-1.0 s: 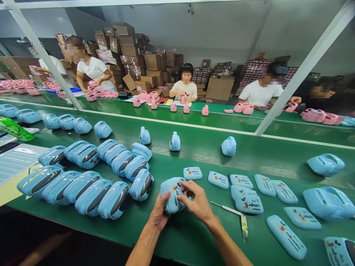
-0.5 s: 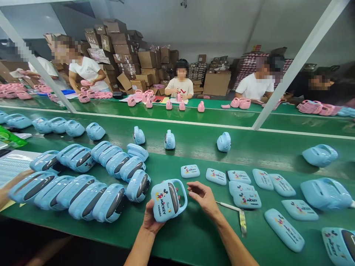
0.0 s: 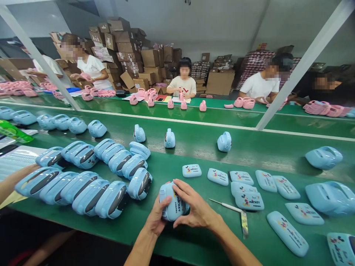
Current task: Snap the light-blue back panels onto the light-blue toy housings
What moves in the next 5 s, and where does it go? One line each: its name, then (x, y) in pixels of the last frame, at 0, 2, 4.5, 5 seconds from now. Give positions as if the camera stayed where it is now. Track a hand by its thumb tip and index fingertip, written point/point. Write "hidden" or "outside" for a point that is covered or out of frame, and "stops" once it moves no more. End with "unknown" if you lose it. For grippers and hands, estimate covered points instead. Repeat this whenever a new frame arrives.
light-blue toy housing with handle: (173, 202) (168, 217) (169, 136) (169, 136)
light-blue toy housing with handle: (224, 142) (224, 142) (224, 142) (186, 165)
light-blue Mickey back panel: (175, 203) (181, 213) hidden hidden
left hand: (170, 195)/(170, 183) (183, 220)/(179, 195) (174, 203)/(174, 199) (157, 178)/(171, 173)
right hand: (173, 234)/(171, 186) (197, 191)/(182, 192) (199, 133)/(197, 130) (189, 151)/(192, 156)

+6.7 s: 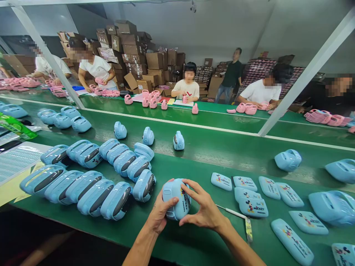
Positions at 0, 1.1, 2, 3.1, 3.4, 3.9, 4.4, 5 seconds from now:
light-blue toy housing with handle: (175, 199) (183, 203) (183, 209) (181, 214) (180, 197) (185, 197) (186, 198) (191, 194)
light-blue Mickey back panel: (184, 199) (181, 205) (179, 212) (190, 217) (180, 200) (186, 207) (187, 207) (195, 203)
left hand: (178, 197)/(172, 180) (175, 196)/(178, 183) (171, 208)/(177, 186) (186, 203)/(181, 194) (177, 194)/(175, 184) (184, 212)/(182, 185) (185, 211)/(183, 188) (194, 199)/(184, 181)
right hand: (180, 232)/(180, 186) (191, 234)/(192, 182) (188, 244)/(195, 183) (183, 247)/(180, 196) (193, 209)/(193, 178) (190, 212)/(192, 186) (190, 212)/(191, 187) (200, 201)/(197, 184)

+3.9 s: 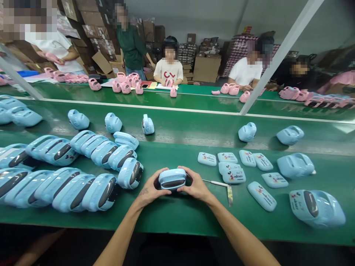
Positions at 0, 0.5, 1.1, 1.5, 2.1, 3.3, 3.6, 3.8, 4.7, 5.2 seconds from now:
light-blue toy housing with handle: (172, 180) (173, 180) (177, 175) (176, 175) (172, 178) (172, 178) (172, 177) (173, 177) (175, 178) (165, 176)
light-blue Mickey back panel: (173, 188) (174, 187) (181, 183) (176, 183) hidden hidden hidden hidden (180, 187) (160, 184)
left hand: (172, 192)/(169, 169) (172, 191)/(169, 171) (180, 179)/(170, 165) (169, 174)/(171, 166) (155, 165)/(168, 167) (153, 168)/(168, 167) (154, 169)/(169, 169) (154, 168)/(169, 169) (177, 184)/(166, 167) (152, 170)/(156, 169)
right hand: (177, 192)/(178, 168) (177, 191)/(177, 170) (186, 180)/(182, 166) (178, 180)/(182, 164) (172, 189)/(177, 170) (188, 166)/(174, 168) (189, 168)/(174, 170) (189, 166)/(175, 169) (186, 168)/(178, 170) (180, 171)/(174, 166)

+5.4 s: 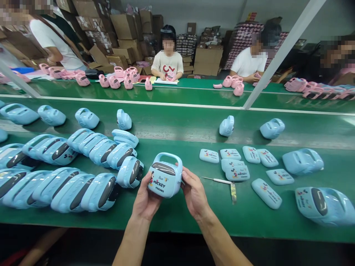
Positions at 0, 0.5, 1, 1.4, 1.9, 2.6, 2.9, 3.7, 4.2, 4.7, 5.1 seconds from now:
light-blue toy housing with handle: (165, 175) (169, 179) (171, 180) (173, 181) (176, 183) (178, 182) (177, 182) (158, 141) (145, 142) stops
light-blue toy housing with handle: (227, 126) (227, 126) (227, 126) (227, 126) (227, 126) (227, 126) (227, 126) (227, 126) (227, 126) (201, 129) (190, 174)
light-blue Mickey back panel: (161, 183) (170, 192) (175, 192) (176, 194) hidden hidden hidden hidden hidden hidden hidden
left hand: (152, 171)/(157, 169) (163, 184)/(157, 167) (170, 190)/(159, 168) (171, 195)/(161, 169) (176, 196)/(172, 174) (160, 170)/(174, 170) (160, 170)/(173, 171) (164, 182)/(163, 176) unknown
right hand: (182, 171)/(175, 165) (185, 184)/(179, 166) (187, 185)/(178, 167) (186, 190)/(181, 169) (178, 194)/(177, 171) (175, 194)/(179, 172) (174, 193)/(179, 173) (155, 148)/(164, 139) (183, 129)/(176, 121) (194, 126)/(196, 125) (197, 162)/(191, 153)

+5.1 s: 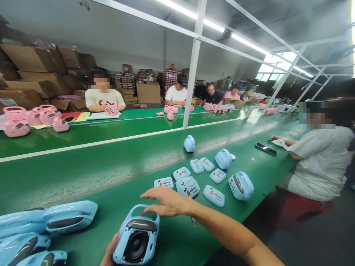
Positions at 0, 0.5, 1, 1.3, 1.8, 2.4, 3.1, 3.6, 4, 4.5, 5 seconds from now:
light-blue toy housing with handle: (137, 236) (129, 230) (117, 228) (119, 229) (122, 224) stops
light-blue Mickey back panel: (190, 189) (189, 190) (188, 190) (189, 191) (192, 192) (207, 184) (187, 196) (204, 184) (203, 201) (200, 226) (212, 217)
light-blue Mickey back panel: hidden hidden hidden hidden hidden (204, 183) (180, 197) (164, 177) (177, 182) (192, 202) (192, 202)
black fabric liner: hidden hidden hidden hidden hidden (189, 193) (197, 191) stops
left hand: (114, 232)/(129, 219) (104, 234)/(116, 222) (126, 241)/(111, 225) (124, 244)/(117, 227) unknown
right hand: (150, 208)/(140, 201) (198, 197)/(187, 184) (199, 196)/(188, 187) (200, 199)/(189, 189) (202, 199)/(190, 190) (213, 188)/(202, 178) (180, 216)/(178, 191) (210, 192)/(198, 183) unknown

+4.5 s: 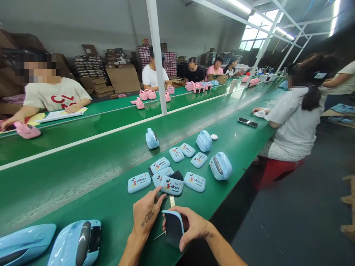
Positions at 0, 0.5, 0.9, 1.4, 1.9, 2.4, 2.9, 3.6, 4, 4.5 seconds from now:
light-blue toy housing with handle: (76, 244) (76, 244) (76, 244) (76, 244) outside outside outside outside outside outside
light-blue Mickey back panel: (173, 228) (188, 213) (198, 203) (178, 217) (122, 232) outside outside outside outside outside
thin white-handled screwdriver: (160, 236) (160, 236) (159, 222) (157, 233) stops
left hand: (166, 195)/(164, 188) (158, 251)/(156, 234) (162, 221)/(165, 221) outside/(59, 256) outside/(43, 262) outside outside outside/(86, 258) outside/(78, 262) outside
right hand: outside/(165, 223) (198, 220)/(181, 206) (207, 209)/(198, 192) (185, 215)/(176, 206) (126, 229)/(120, 224) outside/(60, 263) outside outside/(66, 256) outside outside

